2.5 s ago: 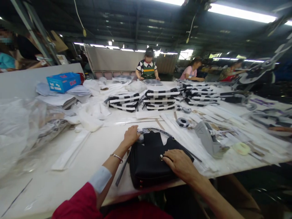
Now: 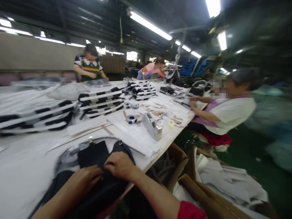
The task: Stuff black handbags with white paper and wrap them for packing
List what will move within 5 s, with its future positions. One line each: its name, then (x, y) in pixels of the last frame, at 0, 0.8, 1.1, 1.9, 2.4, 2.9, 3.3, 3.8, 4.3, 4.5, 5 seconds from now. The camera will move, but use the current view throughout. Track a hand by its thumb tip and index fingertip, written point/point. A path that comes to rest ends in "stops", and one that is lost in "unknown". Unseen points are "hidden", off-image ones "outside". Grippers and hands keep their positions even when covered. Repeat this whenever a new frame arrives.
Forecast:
black handbag: (89, 179) (92, 190) (92, 190) (99, 159) (91, 191) (89, 192) (88, 190) (80, 176) (88, 187) (93, 184) (89, 176)
right hand: (100, 173)/(99, 173) (103, 173)/(102, 176) (103, 173)/(101, 177) (100, 173)/(99, 170) (103, 174)/(102, 176) (104, 173)/(102, 176) (97, 180)/(95, 180) outside/(82, 191) (92, 218)/(80, 199) (99, 202)/(80, 206) (107, 175)/(101, 174)

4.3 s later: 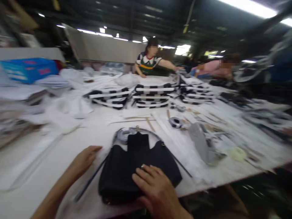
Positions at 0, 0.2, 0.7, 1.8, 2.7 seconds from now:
black handbag: (137, 169) (140, 169) (140, 161) (129, 155) (129, 153)
left hand: (105, 148)/(106, 145) (99, 154)/(105, 150) (111, 152)/(115, 137) (117, 180)/(125, 152) (114, 168)/(128, 153)
right hand: (136, 200)/(131, 176) (143, 190)/(131, 183) (157, 173)/(151, 167) (131, 178)/(128, 152) (157, 170)/(152, 147)

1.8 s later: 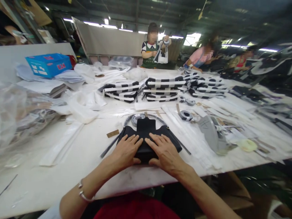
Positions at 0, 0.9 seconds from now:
left hand: (138, 160)/(143, 139) (134, 152)/(144, 140)
right hand: (150, 160)/(146, 139) (173, 155)/(167, 135)

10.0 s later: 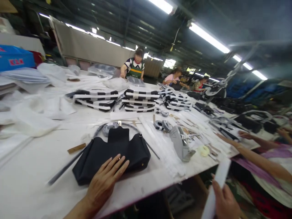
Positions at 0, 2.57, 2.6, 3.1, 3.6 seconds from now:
narrow white paper strip: (218, 186) outside outside outside hidden
white tissue paper sheet: hidden outside outside outside (229, 191)
right hand: (209, 173)/(207, 174) outside outside outside (227, 204)/(227, 205)

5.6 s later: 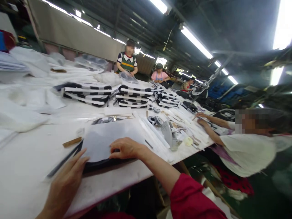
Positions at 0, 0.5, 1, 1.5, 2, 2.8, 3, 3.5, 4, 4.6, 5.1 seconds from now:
black handbag: (109, 155) (111, 153) (114, 154) (114, 148) (113, 148) (114, 148) (113, 146) (114, 146) (112, 149) (112, 145) (112, 145)
white tissue paper sheet: (112, 139) (112, 141) (111, 147) (114, 142) (113, 143) (113, 143) (113, 142) (113, 141) (112, 143) (109, 144) (108, 145)
left hand: (86, 164)/(92, 156) (81, 167)/(88, 162) (80, 168)/(87, 164) (104, 151)/(110, 149) (112, 151)/(114, 152) (114, 151)/(114, 155) (114, 152)/(113, 156) (113, 151)/(115, 153) (113, 153)/(115, 154) (118, 154)/(121, 149) (120, 161)/(124, 150)
right hand: (111, 158)/(112, 155) (116, 152)/(115, 151) (117, 157)/(111, 149) (116, 158)/(110, 154) (118, 156)/(116, 150) (118, 156)/(117, 154) (117, 157)/(118, 156) (118, 156)/(116, 153) (119, 156)/(117, 152) (125, 153)/(125, 144) (126, 155)/(126, 144)

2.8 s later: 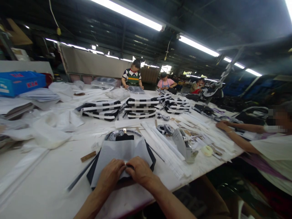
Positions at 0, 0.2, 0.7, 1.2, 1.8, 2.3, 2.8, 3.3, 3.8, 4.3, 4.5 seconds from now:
long white foam strip: hidden hidden hidden hidden (163, 142) (163, 142) (163, 142) (164, 138) (148, 162) (125, 181) (121, 181)
left hand: (123, 165)/(124, 169) (123, 166)/(123, 170) (123, 165)/(125, 167) (123, 167)/(125, 168) (128, 168)/(130, 162) (130, 175)/(133, 163) (129, 175)/(133, 164) (130, 174)/(132, 164) (125, 178)/(134, 164) (127, 171)/(135, 167) (129, 175)/(134, 163)
right hand: (127, 170)/(126, 168) (127, 171)/(127, 170) (127, 170)/(126, 167) (128, 171)/(126, 166) (134, 167)/(134, 156) (135, 169)/(134, 157) (158, 142)/(156, 141) (169, 142)/(167, 137) (167, 169)/(164, 161) (139, 180)/(134, 179) (137, 176)/(133, 175)

